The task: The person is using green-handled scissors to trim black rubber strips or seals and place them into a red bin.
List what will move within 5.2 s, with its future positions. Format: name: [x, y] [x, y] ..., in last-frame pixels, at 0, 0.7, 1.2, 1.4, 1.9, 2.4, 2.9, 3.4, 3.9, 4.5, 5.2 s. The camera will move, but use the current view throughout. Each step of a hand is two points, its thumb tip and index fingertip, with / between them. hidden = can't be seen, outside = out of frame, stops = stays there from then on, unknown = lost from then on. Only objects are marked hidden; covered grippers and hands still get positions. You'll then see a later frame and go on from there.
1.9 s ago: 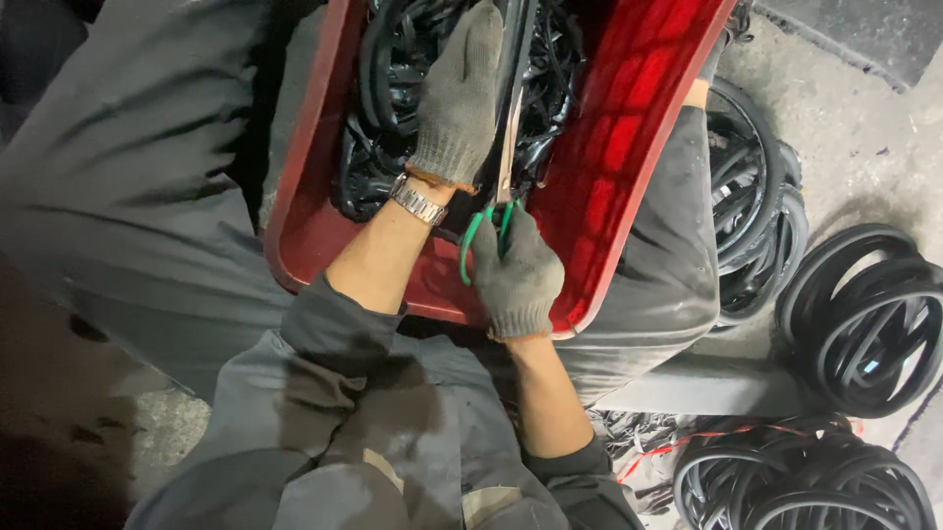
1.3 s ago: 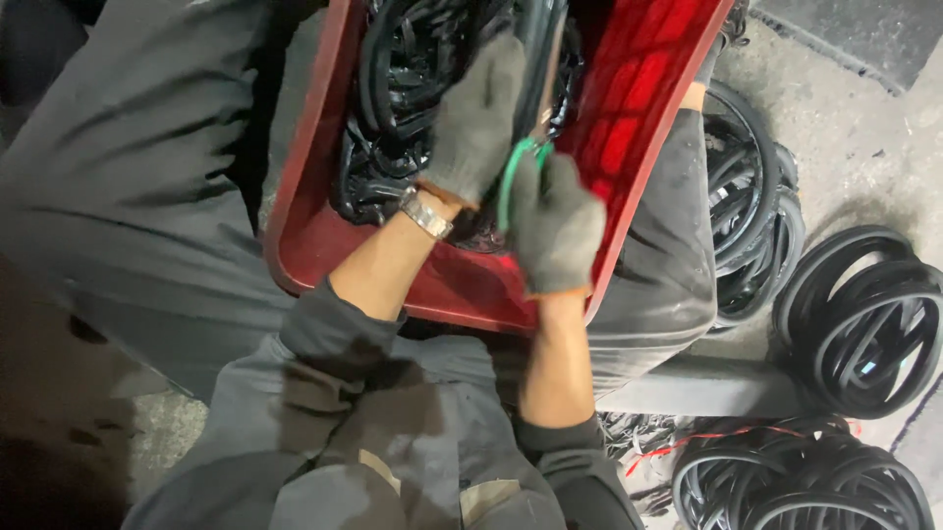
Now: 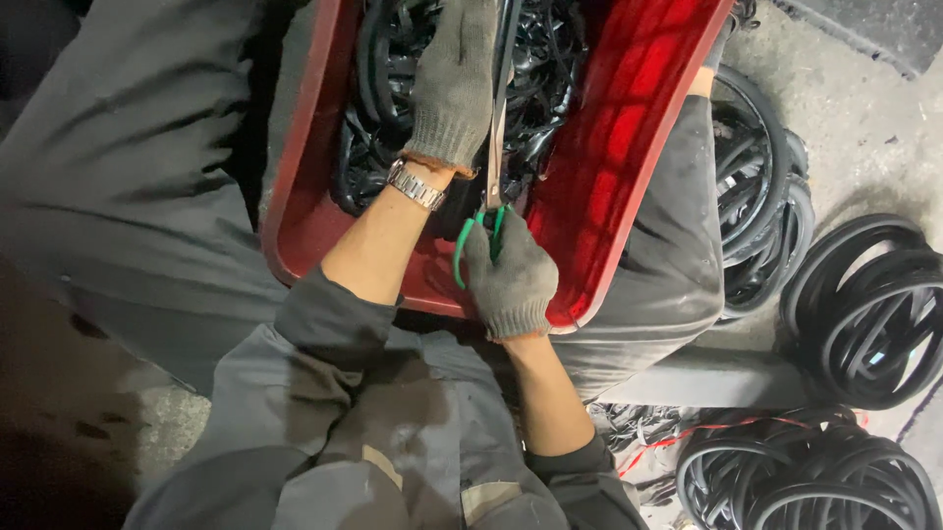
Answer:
green-handled scissors: [492, 194] [511, 146] [522, 116] [527, 95] [571, 22] [553, 154] [535, 178] [495, 174] [513, 137] [549, 69] [527, 163]
black rubber ring seal: [498, 81] [504, 85] [510, 84] [513, 80] [533, 85] [531, 102] [548, 83] [511, 67] [517, 65] [529, 64] [523, 98]
left hand: [481, 18]/outside [495, 35]/outside [502, 38]/outside [505, 32]/outside [523, 47]/[522, 11] [531, 38]/[547, 17] [546, 44]/outside [499, 11]/outside [514, 21]/outside [519, 38]/outside [534, 52]/outside
right hand: [473, 226]/[496, 213] [490, 177]/[504, 192] [509, 139]/[517, 167] [519, 119]/[529, 157] [574, 30]/[557, 90] [561, 183]/[525, 202] [525, 219]/[511, 209] [476, 204]/[490, 205] [494, 167]/[505, 176] [539, 97]/[540, 123] [519, 198]/[498, 205]

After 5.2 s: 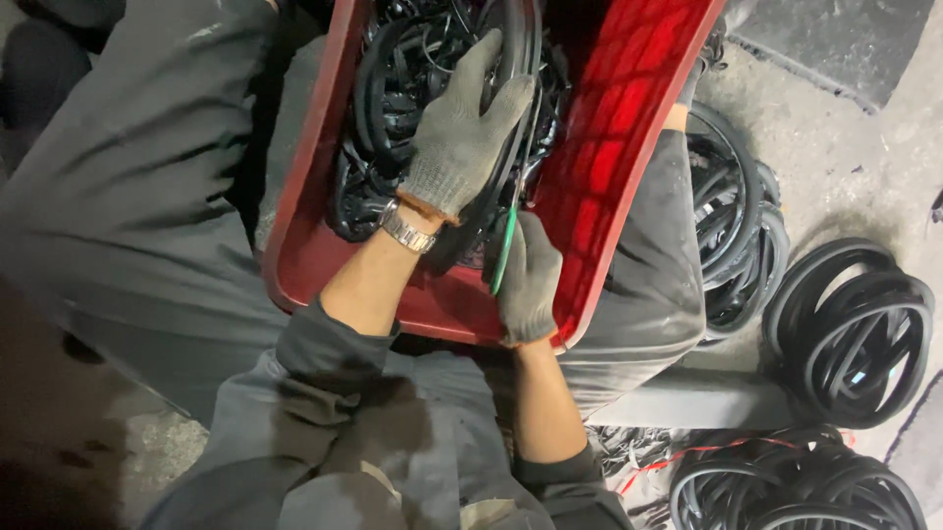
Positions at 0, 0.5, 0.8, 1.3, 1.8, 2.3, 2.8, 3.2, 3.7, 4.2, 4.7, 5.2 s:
green-handled scissors: [519, 188] [497, 202] [496, 181] [532, 109] [556, 90] [544, 214] [523, 207] [494, 207] [516, 164] [522, 127] [569, 66] [558, 171]
black rubber ring seal: [514, 130] [506, 123] [499, 110] [515, 117] [525, 121] [529, 148] [525, 116] [504, 103] [511, 106] [506, 102] [540, 117] [541, 149]
left hand: [523, 89]/[490, 32] [503, 80]/[486, 29] [494, 75]/[480, 19] [509, 83]/[494, 31] [519, 74]/[507, 38] [540, 72]/[545, 107] [520, 85]/[508, 66] [501, 67]/[488, 6] [510, 80]/[502, 29] [503, 64]/[489, 19] [532, 118]/[521, 77] [553, 100]/[544, 114]
right hand: [512, 221]/[492, 227] [484, 227]/[492, 238] [484, 208]/[487, 223] [532, 136]/[526, 171] [551, 121]/[537, 149] [540, 250]/[509, 255] [513, 240]/[500, 247] [479, 234]/[489, 240] [497, 191]/[506, 208] [511, 150]/[524, 184] [568, 86]/[560, 141] [563, 204]/[535, 223]

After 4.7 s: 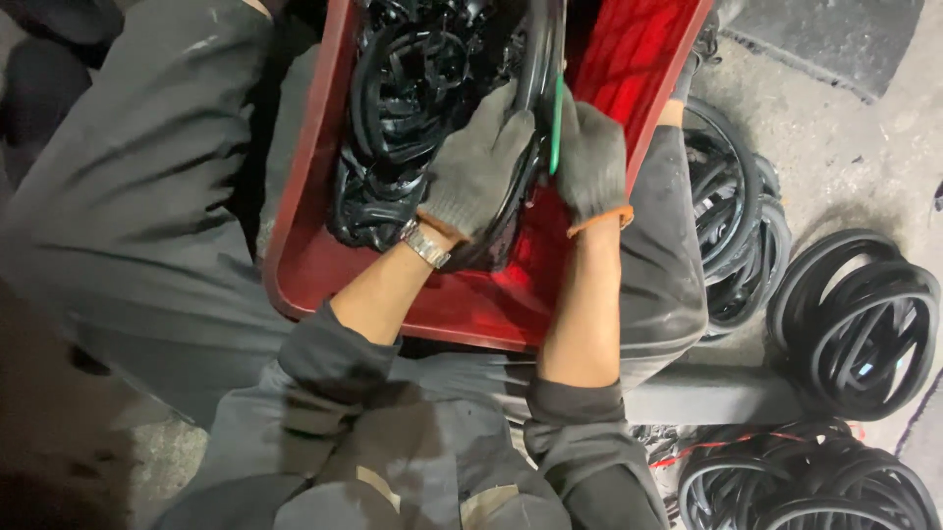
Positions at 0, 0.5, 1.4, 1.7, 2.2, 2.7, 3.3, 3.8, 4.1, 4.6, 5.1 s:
green-handled scissors: [560, 66] [551, 172] [500, 192] [501, 182] [512, 144] [517, 118] [539, 76] [541, 98] [515, 168] [497, 205] [489, 205]
black rubber ring seal: [532, 118] [532, 150] [507, 106] [505, 101] [503, 107] [500, 104] [510, 107] [519, 103] [509, 111] [499, 123] [494, 123]
left hand: [524, 119]/[512, 78] [543, 101]/[535, 115] [508, 62]/[504, 31] [505, 60]/[504, 29] [504, 63]/[499, 37] [501, 58]/[502, 37] [503, 72]/[501, 56] [514, 88]/[511, 70] [509, 66]/[501, 44] [503, 63]/[496, 37] [499, 61]/[492, 17]
right hand: [560, 86]/[553, 141] [557, 204]/[530, 224] [481, 219]/[497, 224] [480, 208]/[496, 213] [498, 174]/[506, 190] [505, 144]/[509, 172] [535, 100]/[534, 129] [540, 128]/[540, 154] [514, 197]/[495, 209] [487, 232]/[488, 233] [478, 230]/[479, 237]

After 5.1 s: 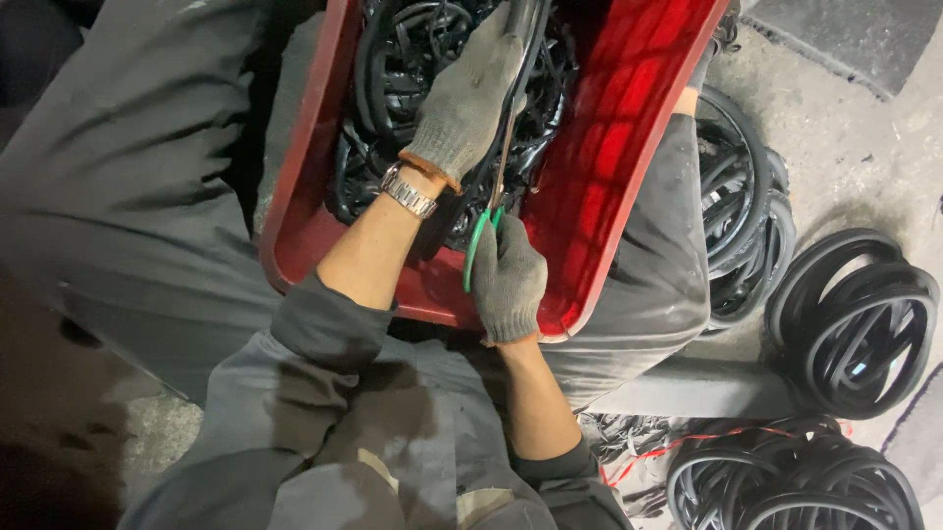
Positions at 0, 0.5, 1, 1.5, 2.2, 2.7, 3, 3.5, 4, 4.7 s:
green-handled scissors: [498, 196] [508, 157] [571, 82] [546, 157] [528, 190] [506, 182] [510, 172] [536, 121] [554, 119] [509, 171]
black rubber ring seal: [505, 110] [509, 101] [545, 109] [526, 123] [536, 97] [518, 84] [519, 83] [529, 88] [533, 115] [510, 106]
left hand: [514, 44]/outside [512, 51]/[502, 4] [539, 96]/[527, 49] [540, 47]/[540, 77] [532, 54]/outside [515, 49]/outside [517, 39]/outside [523, 59]/outside [531, 68]/[516, 22] [510, 61]/[504, 20]
right hand: [485, 222]/[486, 228] [495, 179]/[497, 209] [564, 107]/[557, 144] [552, 189]/[521, 202] [517, 223]/[515, 217] [487, 208]/[501, 214] [492, 199]/[499, 214] [525, 146]/[531, 176] [550, 152]/[543, 172] [495, 197]/[505, 216]

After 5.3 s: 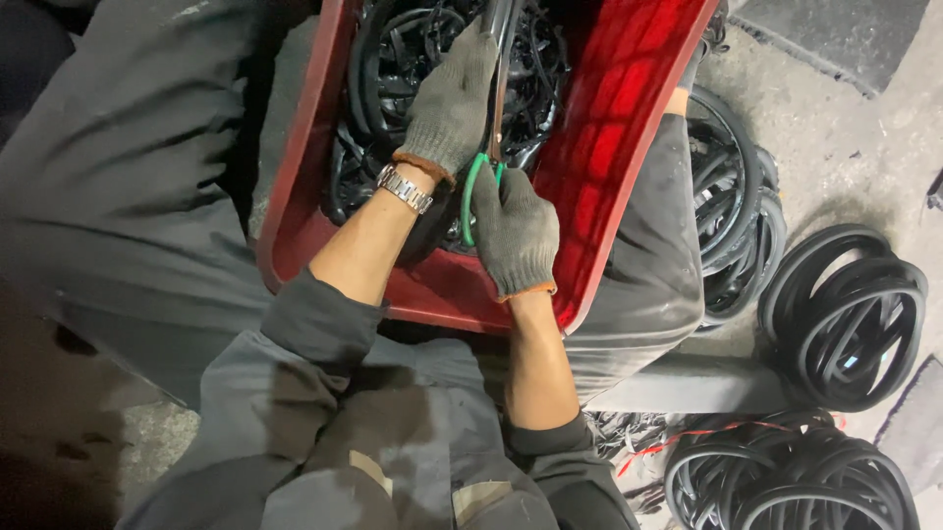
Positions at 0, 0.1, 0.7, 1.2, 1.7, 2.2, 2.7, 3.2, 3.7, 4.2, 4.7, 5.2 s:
green-handled scissors: [494, 146] [496, 138] [537, 116] [544, 191] [489, 198] [485, 185] [488, 164] [491, 138] [515, 97] [528, 131] [538, 202] [485, 196]
black rubber ring seal: [488, 103] [487, 104] [499, 135] [531, 125] [497, 97] [494, 89] [493, 88] [488, 89] [499, 83] [495, 137] [541, 116] [493, 85]
left hand: [487, 48]/[486, 19] [486, 50]/[484, 15] [511, 59]/[521, 60] [541, 84]/[525, 91] [496, 59]/[485, 11] [490, 55]/[487, 5] [490, 50]/[479, 7] [484, 48]/[474, 6] [497, 62]/[488, 16] [519, 79]/[510, 80] [531, 103]/[539, 74] [488, 51]/outside
right hand: [478, 174]/[488, 193] [482, 166]/[490, 182] [534, 141]/[517, 166] [538, 224]/[512, 229] [476, 226]/[484, 230] [466, 215]/[477, 227] [467, 200]/[469, 202] [473, 169]/[480, 184] [509, 124]/[512, 153] [531, 164]/[511, 184] [539, 236]/[507, 246] [473, 224]/[482, 229]

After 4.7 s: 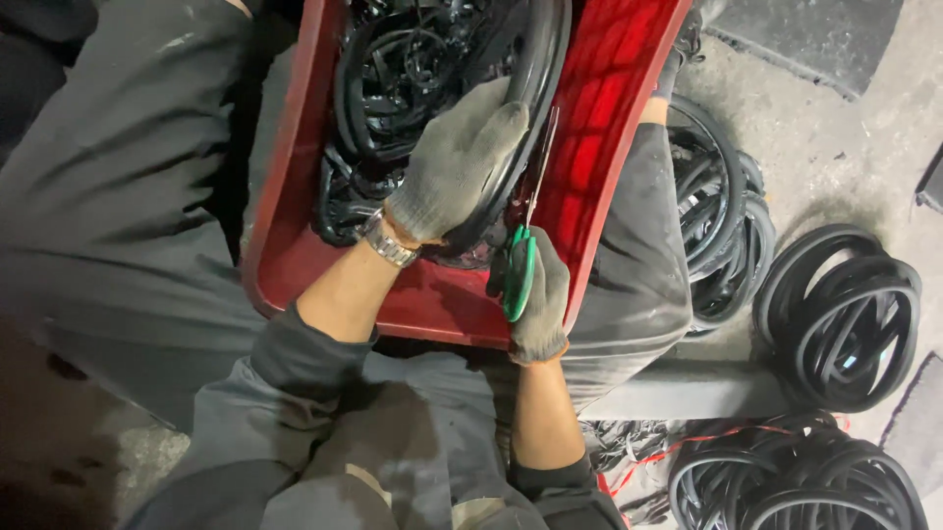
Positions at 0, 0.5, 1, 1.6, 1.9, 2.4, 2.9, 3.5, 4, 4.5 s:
green-handled scissors: [530, 209] [480, 205] [478, 178] [493, 143] [527, 79] [528, 159] [483, 226] [563, 158] [597, 164] [729, 211]
black rubber ring seal: [528, 125] [484, 98] [479, 91] [484, 91] [503, 80] [485, 141] [479, 148] [494, 180] [538, 279] [553, 126]
left hand: [517, 113]/[525, 86] [477, 66]/[466, 14] [473, 57]/[464, 6] [479, 67]/[470, 20] [493, 91]/[481, 45] [497, 72]/[499, 76] [490, 75]/[488, 58] [526, 129]/[521, 110] [377, 366]/[447, 216] [306, 172]/[212, 136]
right hand: [532, 241]/[502, 253] [469, 232]/[478, 237] [460, 205]/[475, 216] [481, 167]/[492, 188] [522, 103]/[530, 130] [535, 191]/[511, 210] [472, 252]/[477, 258] [534, 187]/[544, 194] [564, 182]/[551, 194] [683, 192]/[679, 177]

